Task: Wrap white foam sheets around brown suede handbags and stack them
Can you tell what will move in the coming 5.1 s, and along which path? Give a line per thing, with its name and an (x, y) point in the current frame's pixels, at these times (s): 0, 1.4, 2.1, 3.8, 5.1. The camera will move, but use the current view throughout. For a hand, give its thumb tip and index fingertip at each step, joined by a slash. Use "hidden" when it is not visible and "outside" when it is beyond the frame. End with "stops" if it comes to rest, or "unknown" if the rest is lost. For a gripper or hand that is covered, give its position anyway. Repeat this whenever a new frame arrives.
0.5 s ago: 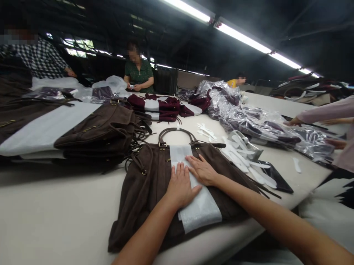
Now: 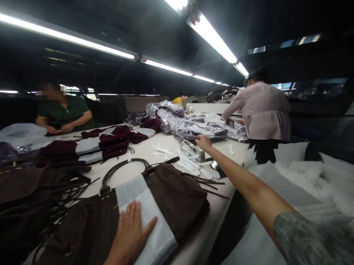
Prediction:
white foam wrapping sheet: (143, 213) (148, 222) (147, 226) (147, 229) (145, 226)
piece of clear tape: hidden (179, 159) (132, 209) (133, 216) (131, 213)
left hand: (150, 222)/(143, 205) (149, 216)/(140, 205) (134, 223)/(132, 221) (133, 226)/(130, 228) (133, 227)/(130, 228)
right hand: (194, 141)/(195, 139) (179, 158)/(180, 160) (126, 197)/(127, 201) unknown

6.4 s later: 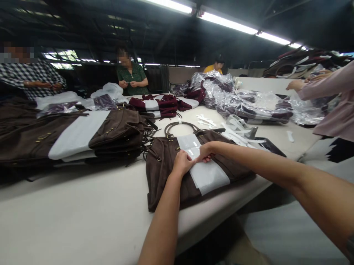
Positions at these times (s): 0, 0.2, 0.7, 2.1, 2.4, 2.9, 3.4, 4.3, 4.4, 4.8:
left hand: (194, 162)/(192, 162) (194, 163)/(191, 162) (192, 161)/(190, 161) (195, 161)/(192, 159) (194, 162)/(193, 160) (168, 158)/(160, 149) (160, 152)/(157, 155) (173, 156)/(171, 145) (171, 156)/(164, 146) (165, 156)/(153, 149)
right hand: (194, 156)/(198, 153) (193, 155)/(192, 152) (187, 152)/(184, 147) (223, 140)/(225, 140) (228, 145)/(230, 147) (217, 146)/(215, 141) (214, 144)/(212, 142) (216, 147)/(213, 144) (217, 148)/(214, 144) (217, 144)/(214, 141)

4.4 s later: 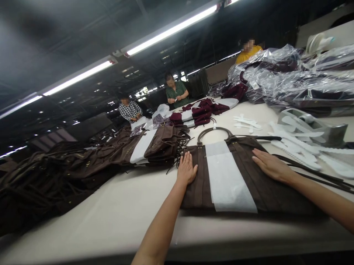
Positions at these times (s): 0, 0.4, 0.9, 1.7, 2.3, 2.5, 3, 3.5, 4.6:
left hand: (197, 165)/(191, 154) (193, 164)/(184, 157) (195, 164)/(190, 154) (198, 164)/(190, 155) (198, 163)/(190, 155) (199, 163)/(190, 155) (198, 165)/(191, 157) (195, 174)/(188, 165) (192, 160)/(185, 155)
right hand: (253, 158)/(252, 152) (252, 154)/(251, 149) (244, 150)/(246, 141) (211, 166)/(213, 156) (205, 154)/(209, 146) (205, 154)/(208, 146) (209, 168)/(213, 158) (219, 173)/(219, 163) (254, 141)/(260, 142)

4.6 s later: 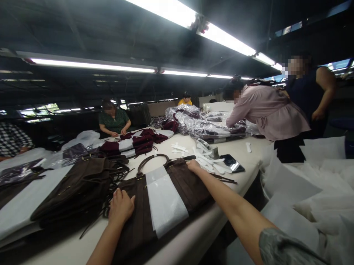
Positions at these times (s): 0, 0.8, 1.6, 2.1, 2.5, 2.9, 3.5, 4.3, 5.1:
brown suede handbag bundle: (163, 199) (163, 199) (163, 199) (160, 202) (162, 203) (151, 208) (133, 164) (166, 235) (165, 226)
white foam wrapping sheet: (164, 200) (164, 200) (164, 200) (163, 197) (163, 196) (153, 200) (139, 141) (167, 234) (166, 229)
left hand: (131, 198)/(122, 194) (133, 203)/(124, 194) (160, 198)/(157, 184) (183, 221)/(179, 199) (176, 212)/(178, 197) (162, 206)/(164, 189) (131, 115)/(121, 112) outside (135, 264)/(139, 255)
right hand: (184, 163)/(188, 163) (181, 168)/(183, 163) (184, 172)/(188, 165) (205, 181)/(210, 181) (203, 180)/(206, 185) (195, 167)/(195, 172) (182, 223)/(168, 234) (194, 179)/(196, 178) (165, 196)/(165, 186)

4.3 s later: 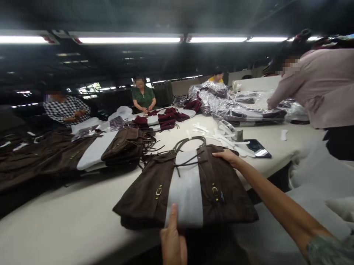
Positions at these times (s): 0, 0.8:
left hand: (173, 206)/(177, 206) (163, 198)/(165, 194)
right hand: (212, 155)/(214, 155) (185, 163)/(185, 156)

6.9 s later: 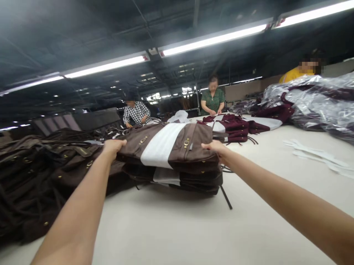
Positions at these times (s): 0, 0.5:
brown suede handbag bundle: (165, 146) (166, 153)
white foam wrapping sheet: (161, 145) (163, 153)
left hand: (129, 139)/(123, 143) (125, 154)/(119, 151)

